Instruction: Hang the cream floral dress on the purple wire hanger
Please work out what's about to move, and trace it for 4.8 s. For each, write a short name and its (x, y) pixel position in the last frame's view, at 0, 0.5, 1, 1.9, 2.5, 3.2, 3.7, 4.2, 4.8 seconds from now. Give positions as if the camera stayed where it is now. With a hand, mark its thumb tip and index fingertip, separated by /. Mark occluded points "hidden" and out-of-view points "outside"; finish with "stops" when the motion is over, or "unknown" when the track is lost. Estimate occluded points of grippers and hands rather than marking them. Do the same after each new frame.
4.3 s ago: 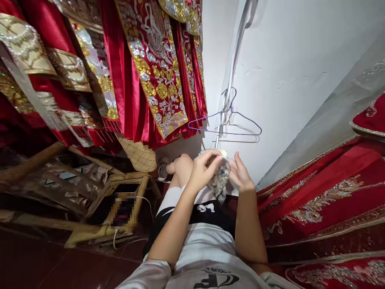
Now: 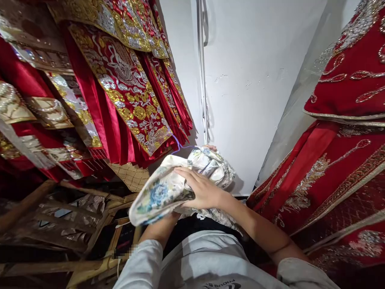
cream floral dress: (186, 185) (204, 149) (199, 160) (204, 151) (203, 152) (205, 154) (210, 159) (213, 185) (206, 163)
right hand: (181, 208)/(171, 170) (220, 171)/(219, 162) (204, 176)/(209, 183) (201, 181)/(204, 188) (201, 123)/(200, 127) (205, 151)/(205, 156) (206, 173)/(209, 178) (208, 152)/(202, 157) (220, 136)/(219, 130)

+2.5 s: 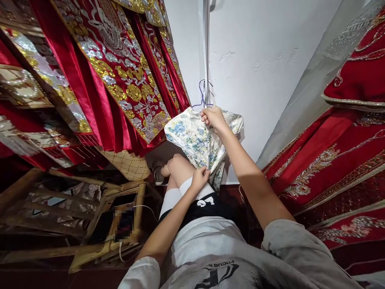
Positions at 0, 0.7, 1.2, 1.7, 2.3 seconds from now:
cream floral dress: (203, 142) (206, 144) (210, 149) (215, 175) (206, 152)
left hand: (211, 172)/(206, 176) (170, 112)/(172, 114) (184, 157)/(184, 158) (210, 154)/(211, 150) (182, 154)/(173, 158)
right hand: (203, 110)/(201, 115) (206, 141)/(206, 146) (206, 163)/(209, 168) (211, 141)/(204, 147) (222, 125)/(221, 118)

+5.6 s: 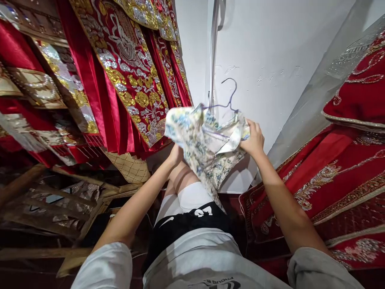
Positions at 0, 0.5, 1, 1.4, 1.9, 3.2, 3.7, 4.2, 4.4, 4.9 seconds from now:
cream floral dress: (206, 147) (209, 153) (205, 148) (204, 150) (207, 150) (210, 152) (207, 144) (219, 157) (219, 174) (214, 172)
purple wire hanger: (220, 117) (210, 125) stops
left hand: (183, 136)/(192, 137) (203, 166)/(196, 158) (210, 176)/(205, 169) (206, 176)/(201, 167) (204, 179)/(195, 168) (197, 118)/(198, 122) (173, 108)/(175, 113) (194, 156)/(192, 158) (200, 145)/(199, 148) (205, 157)/(205, 163)
right hand: (235, 137)/(244, 122) (209, 150)/(205, 133) (206, 167)/(211, 174) (208, 167)/(213, 168) (209, 171)/(215, 177) (211, 138)/(210, 147) (207, 139)/(210, 147) (222, 158)/(223, 165) (217, 161)/(217, 169) (211, 163)/(209, 156)

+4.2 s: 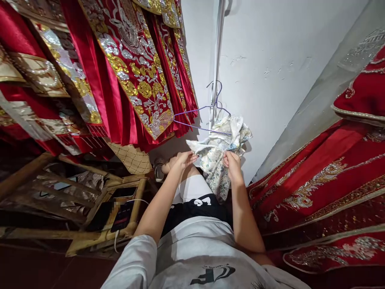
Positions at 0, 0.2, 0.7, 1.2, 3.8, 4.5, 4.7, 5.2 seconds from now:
cream floral dress: (220, 151) (220, 168) (214, 165) (197, 154) hidden (203, 146) stops
left hand: (196, 149)/(193, 151) (201, 138)/(200, 141) (206, 150)/(206, 156) unknown
right hand: (223, 152)/(224, 159) (218, 155)/(218, 163) (212, 156)/(210, 149) (216, 127)/(216, 128) (252, 147)/(220, 155) (204, 165)/(207, 171) (204, 164)/(205, 168) (198, 164)/(199, 166)

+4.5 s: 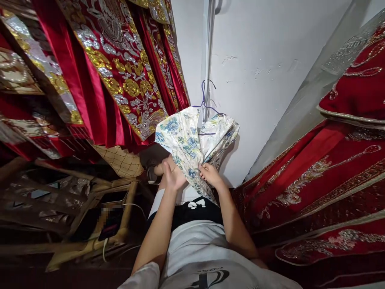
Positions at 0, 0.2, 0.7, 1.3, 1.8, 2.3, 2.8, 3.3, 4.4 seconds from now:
cream floral dress: (196, 147) (194, 146) (195, 145) (202, 146) (206, 147) (209, 150) (204, 146) (210, 150) (218, 159)
right hand: (198, 167)/(201, 173) (198, 165)/(199, 169) (191, 166)/(193, 168) (215, 162)/(215, 167) (201, 153)/(200, 157) (204, 120)/(203, 126) (206, 136)/(205, 142) (207, 162)/(209, 168) (227, 136)/(229, 129)

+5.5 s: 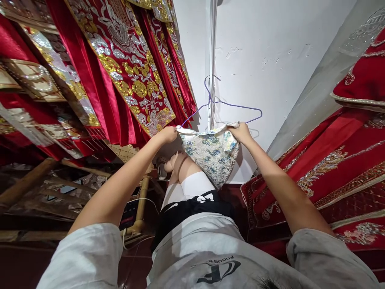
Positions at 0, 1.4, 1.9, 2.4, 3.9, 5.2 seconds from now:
cream floral dress: (211, 151) (218, 150) (197, 162) (204, 137) (204, 141) (217, 142)
purple wire hanger: (218, 113) (206, 103) (168, 116) (212, 100) (212, 115) (212, 115)
left hand: (180, 132)/(178, 135) (177, 118)/(181, 118) (172, 98)/(183, 113) unknown

